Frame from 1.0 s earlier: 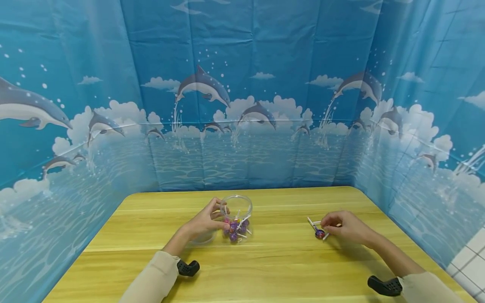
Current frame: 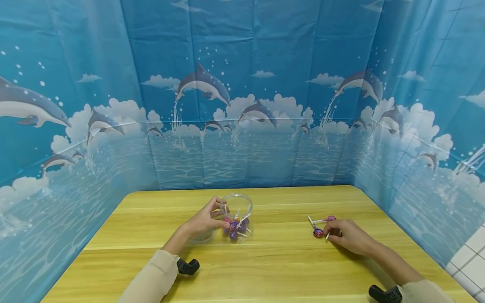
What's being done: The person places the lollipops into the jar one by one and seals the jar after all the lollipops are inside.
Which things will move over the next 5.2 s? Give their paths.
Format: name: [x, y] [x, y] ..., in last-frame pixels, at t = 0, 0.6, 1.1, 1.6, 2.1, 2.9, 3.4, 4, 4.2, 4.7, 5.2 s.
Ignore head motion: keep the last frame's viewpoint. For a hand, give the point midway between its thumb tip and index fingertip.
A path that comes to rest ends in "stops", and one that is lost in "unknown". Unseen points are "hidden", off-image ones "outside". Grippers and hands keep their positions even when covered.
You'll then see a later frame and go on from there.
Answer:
red lollipop: [332, 232] [334, 224] [317, 215] [300, 209] [267, 196] [230, 204] [230, 213] stops
right hand: [332, 237] [338, 221] [327, 209] [310, 202] [278, 190] [237, 198] [237, 198] [263, 194] [277, 194] [294, 196] [310, 201]

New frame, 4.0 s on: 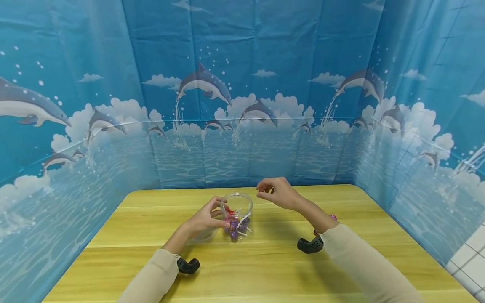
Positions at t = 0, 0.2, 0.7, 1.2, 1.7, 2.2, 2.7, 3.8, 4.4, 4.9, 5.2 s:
pink lollipop: [333, 217] [333, 217] [333, 217] [333, 217] [333, 217] [315, 218] [328, 216] [298, 202] [269, 192] [250, 194] [243, 200]
right hand: [264, 193] [278, 193] [294, 196] [311, 200] [321, 216] [322, 218] [329, 207] [310, 193] [281, 185] [259, 185] [250, 192]

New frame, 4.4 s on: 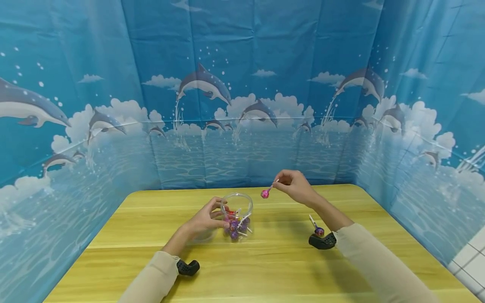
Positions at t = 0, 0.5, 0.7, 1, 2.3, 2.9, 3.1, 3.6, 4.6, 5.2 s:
pink lollipop: [267, 192] [247, 193] [241, 200] [239, 204] hidden hidden hidden hidden hidden hidden
purple lollipop: [317, 229] [317, 229] [317, 229] [317, 229] [317, 229] [317, 229] [317, 229] [318, 230] [316, 220] [299, 208]
right hand: [281, 185] [259, 185] [250, 192] [244, 196] [271, 199] [299, 207] [309, 209] [317, 219] [317, 210] [311, 200]

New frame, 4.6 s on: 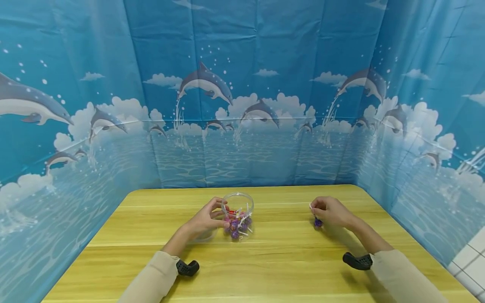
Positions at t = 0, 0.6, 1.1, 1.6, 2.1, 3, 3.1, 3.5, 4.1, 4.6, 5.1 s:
purple lollipop: [317, 221] [299, 208] [285, 202] [262, 193] [235, 202] hidden hidden hidden hidden hidden hidden
clear plastic jar lid: [202, 237] [202, 237] [202, 237] [202, 237] [202, 237] [202, 237] [202, 237] [202, 237] [202, 237] [202, 237] [203, 227]
left hand: [236, 212] [235, 212] [236, 213] [236, 213] [236, 212] [236, 212] [236, 212] [236, 212] [230, 209] [206, 223] [208, 222]
right hand: [318, 210] [312, 200] [298, 195] [275, 185] [246, 194] [247, 192] [248, 195] [248, 201] [243, 206] stops

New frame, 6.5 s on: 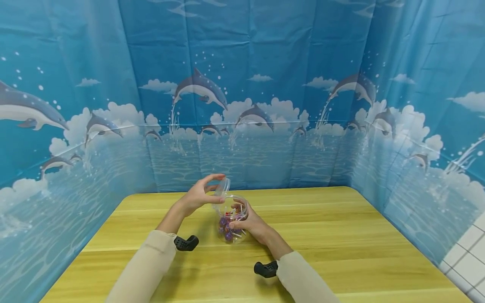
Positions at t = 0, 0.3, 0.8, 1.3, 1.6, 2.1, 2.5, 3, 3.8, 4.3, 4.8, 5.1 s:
clear plastic jar lid: [221, 190] [225, 192] [230, 197] [234, 204] stops
left hand: [233, 187] [236, 188] [244, 196] [249, 204] [249, 204] [248, 207] [247, 203] [241, 202] stops

